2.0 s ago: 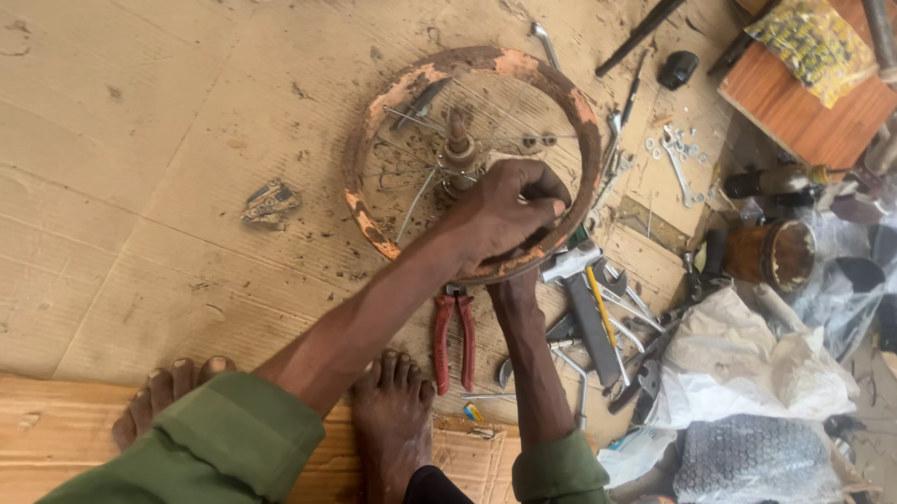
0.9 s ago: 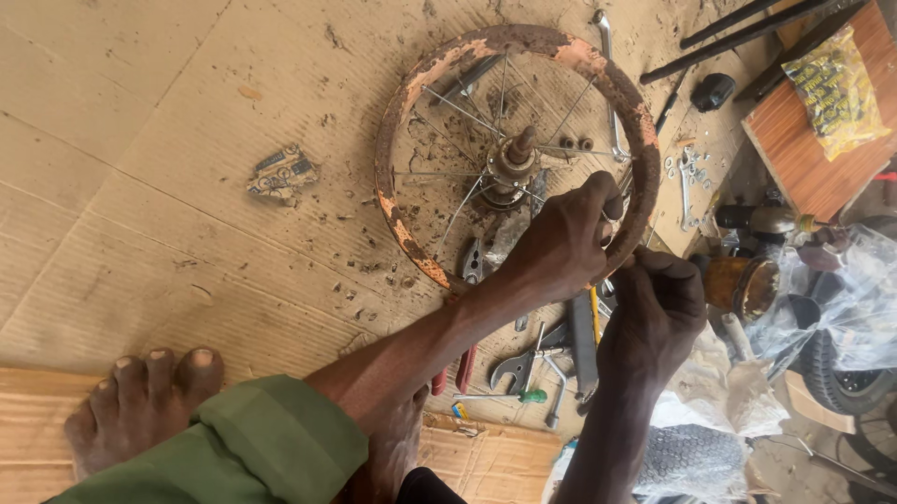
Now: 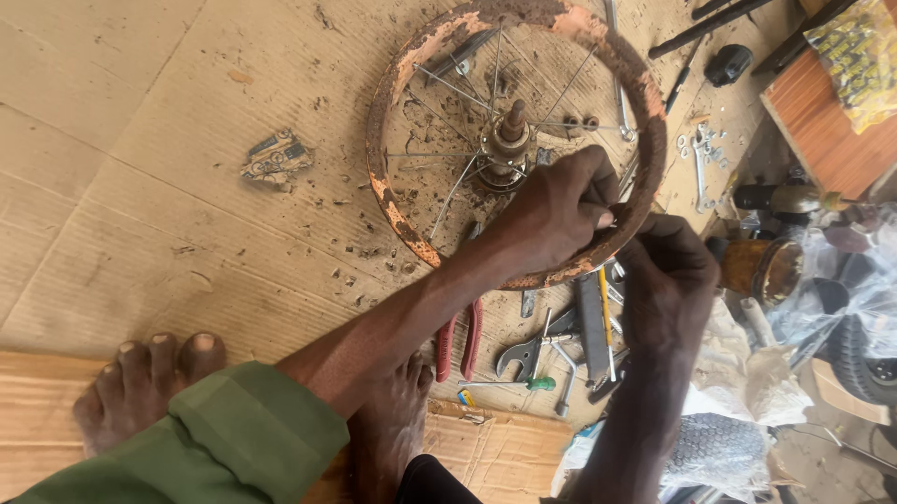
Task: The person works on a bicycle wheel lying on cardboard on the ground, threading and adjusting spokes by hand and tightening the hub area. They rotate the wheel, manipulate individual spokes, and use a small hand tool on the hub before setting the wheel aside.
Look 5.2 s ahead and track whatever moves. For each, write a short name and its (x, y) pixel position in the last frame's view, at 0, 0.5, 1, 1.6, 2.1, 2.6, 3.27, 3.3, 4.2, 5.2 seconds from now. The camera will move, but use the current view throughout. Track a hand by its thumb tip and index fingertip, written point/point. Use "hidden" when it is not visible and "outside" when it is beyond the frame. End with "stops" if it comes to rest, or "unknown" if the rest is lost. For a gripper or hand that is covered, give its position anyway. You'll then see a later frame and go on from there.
rusty orange bicycle wheel: (516, 144) (524, 154) (526, 159) (526, 168) (523, 169) (524, 164) (520, 159) (520, 161) (526, 175) (526, 175)
left hand: (607, 217)/(603, 203) (613, 227)/(618, 212) (621, 217)/(622, 195) (629, 246)/(630, 211) (585, 221)/(590, 216) (589, 223)/(588, 224) (597, 239)/(592, 236) (597, 240)/(592, 236) (606, 244)/(590, 248) (589, 226)/(597, 229)
right hand: (616, 232)/(629, 216) (627, 250)/(645, 230) (627, 256)/(633, 241) (623, 266)/(634, 247) (621, 256)/(632, 241) (629, 260)/(642, 247) (616, 259)/(625, 246) (615, 259)/(624, 247) (627, 265)/(628, 252) (626, 265)/(625, 249)

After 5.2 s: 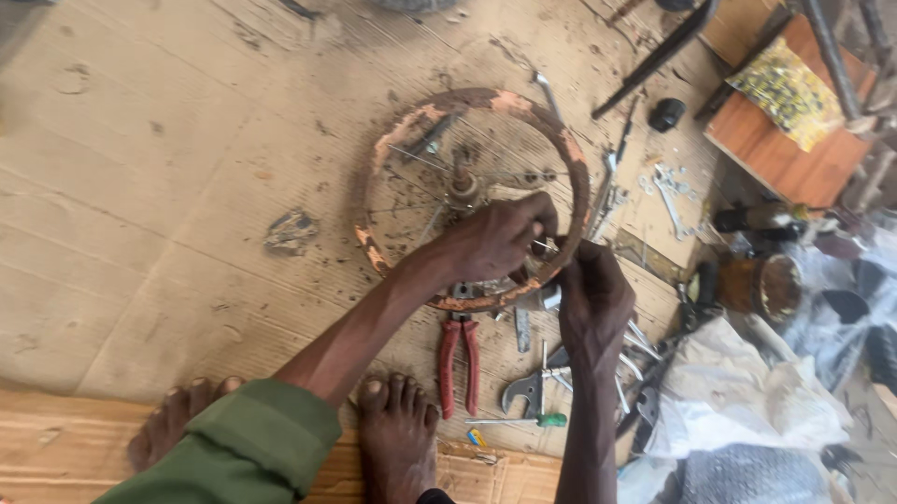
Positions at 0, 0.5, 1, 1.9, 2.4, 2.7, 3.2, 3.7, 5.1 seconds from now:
rusty orange bicycle wheel: (472, 199) (471, 196) (471, 191) (468, 193) (466, 192) (460, 188) (459, 190) (466, 197) (449, 118)
left hand: (532, 232)/(541, 234) (516, 234)/(519, 233) (489, 280)/(520, 265) (490, 284)/(508, 271) (488, 281)/(516, 275) (485, 208)/(514, 213) (574, 253)/(547, 212) (568, 248)/(558, 223) (514, 35)/(501, 67)
right hand: (567, 258)/(564, 246) (564, 248)/(563, 239) (567, 236)/(565, 235) (562, 242)/(561, 233) (562, 237)/(562, 230) (559, 230)/(555, 229) (565, 239)/(563, 237) (584, 255)/(585, 237) (470, 160)/(461, 150)

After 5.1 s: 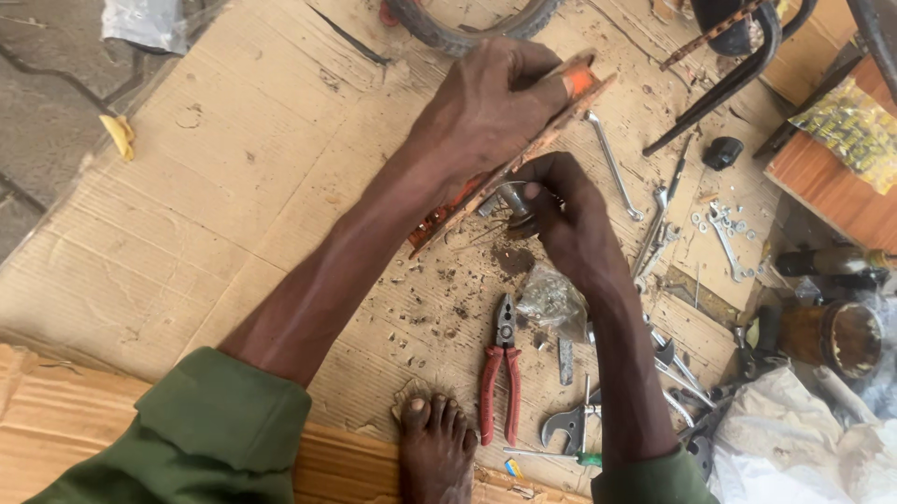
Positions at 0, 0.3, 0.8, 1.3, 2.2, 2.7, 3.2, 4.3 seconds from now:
rusty orange bicycle wheel: (507, 157) (511, 150) (512, 151) (514, 152) (495, 145) (480, 124) (476, 138) (485, 142)
left hand: (574, 86)/(559, 112) (576, 75)/(546, 112) (581, 57)/(565, 68) (573, 63)/(561, 90) (569, 51)/(557, 70) (515, 10)/(518, 35) (527, 44)/(487, 96) outside
right hand: (524, 195)/(516, 186) (523, 174)/(521, 167) (535, 185)/(527, 169) (537, 185)/(527, 168) (520, 169)/(513, 166) (465, 233)/(464, 227) (525, 188)/(506, 179) (527, 195)/(532, 193)

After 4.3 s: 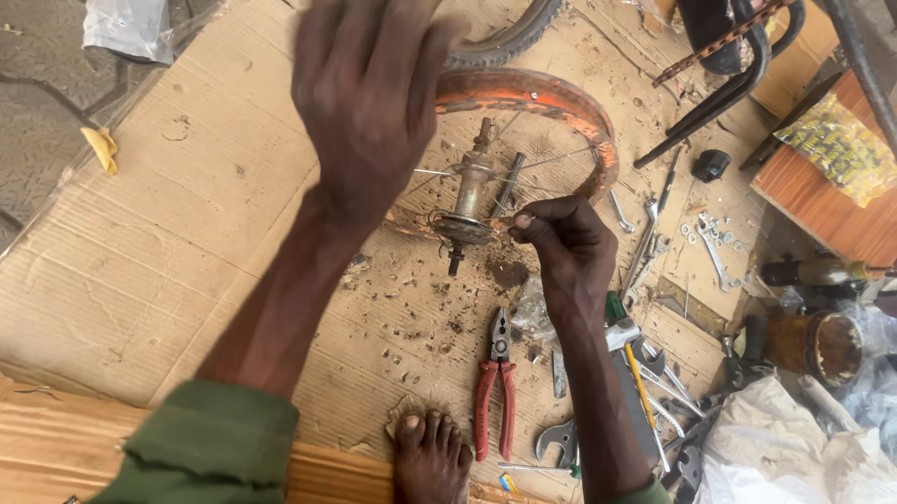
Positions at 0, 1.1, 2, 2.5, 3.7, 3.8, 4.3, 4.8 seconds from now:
rusty orange bicycle wheel: (484, 165) (492, 198) (493, 201) (497, 206) (438, 181) (438, 181) (461, 220) (483, 230)
dark steel chisel: (509, 183) (509, 183) (509, 183) (509, 183) (509, 183) (509, 183) (566, 310) (584, 321)
left hand: (457, 36)/(436, 3) (494, 232)/(499, 171) (490, 212)/(508, 194) (491, 251)/(489, 174) (471, 176)/(445, 151) (476, 180)/(449, 140) (521, 239)/(472, 198) (517, 253)/(505, 180)
right hand: (525, 219)/(530, 217) (567, 179)/(570, 183) (572, 208)/(584, 203) (535, 241)/(550, 208) (498, 233)/(524, 220) (505, 231)/(520, 228) (570, 311)/(571, 318) (558, 320)/(562, 325)

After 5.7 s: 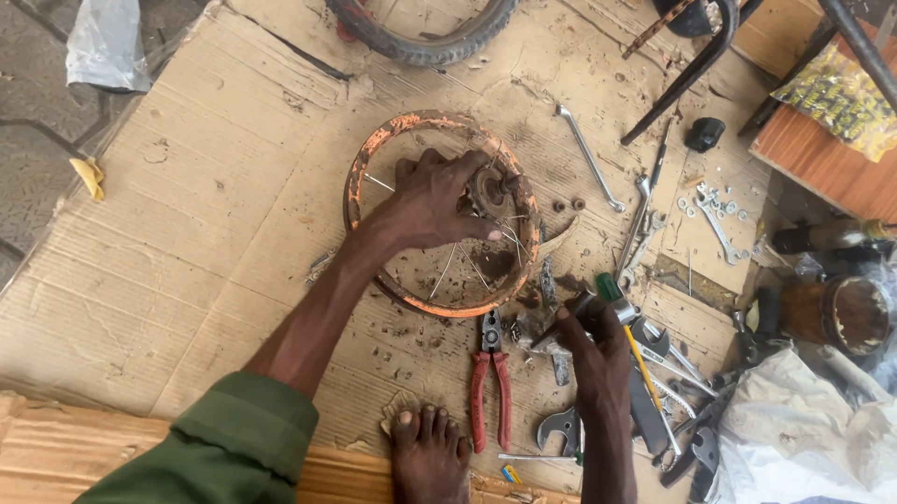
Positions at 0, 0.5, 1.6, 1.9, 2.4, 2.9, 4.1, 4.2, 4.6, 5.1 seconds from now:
rusty orange bicycle wheel: (442, 214) (438, 213) (436, 209) (447, 218) (434, 200) (397, 192) (391, 323) (394, 325) (427, 327) (424, 302)
dark steel chisel: (563, 319) (592, 291) (725, 324) (745, 275) (661, 157) (339, 100) outside outside outside outside
left hand: (495, 244)/(476, 156) (504, 237)/(481, 150) (512, 224)/(491, 151) (491, 236)/(500, 179) (433, 181)/(443, 135) (411, 181)/(402, 131) (414, 328)/(423, 227) (425, 326)/(429, 226) (454, 318)/(452, 253) (452, 249)/(433, 222)
right hand: (561, 318)/(565, 310) (577, 298)/(611, 260) (592, 316)/(609, 304) (659, 294)/(673, 290) (597, 200)/(617, 188) (511, 151)/(528, 134) (477, 292)/(498, 287) (483, 287)/(505, 284) (489, 292)/(513, 285) (492, 266)/(508, 255)

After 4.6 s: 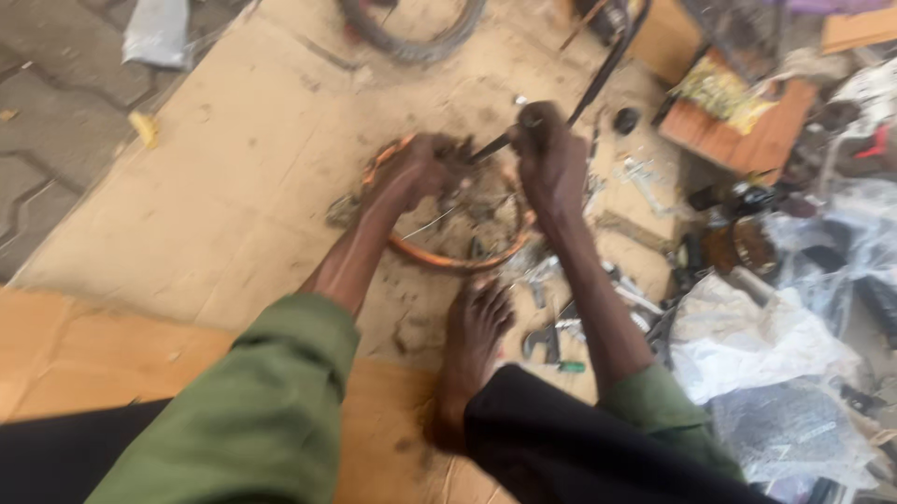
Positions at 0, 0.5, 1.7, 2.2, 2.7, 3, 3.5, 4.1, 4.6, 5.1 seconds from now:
rusty orange bicycle wheel: (450, 202) (442, 194) (445, 191) (446, 188) (456, 186) (455, 185) (452, 185) (447, 188) (443, 175) (443, 170)
dark steel chisel: (502, 140) (494, 127) (496, 124) (497, 122) (500, 108) stops
steel hammer with black handle: (545, 250) (545, 250) (545, 250) (545, 250) (545, 250) (580, 257) (586, 277) (747, 239) (602, 61) (574, 95)
left hand: (472, 184)/(465, 148) (463, 148)/(447, 134) (473, 170)/(470, 151) (492, 137)/(488, 120) (501, 125)/(491, 135) (501, 128)/(489, 134) (498, 131)/(492, 130) (497, 126)/(489, 135) stops
right hand: (507, 113)/(520, 108) (503, 112)/(512, 105) (512, 107)/(518, 103) (513, 102)/(517, 102) (547, 142)/(566, 122) (569, 268)/(598, 252) (568, 294)/(590, 270) (729, 293)/(706, 278) (597, 82)/(605, 77) (570, 117)/(579, 118)

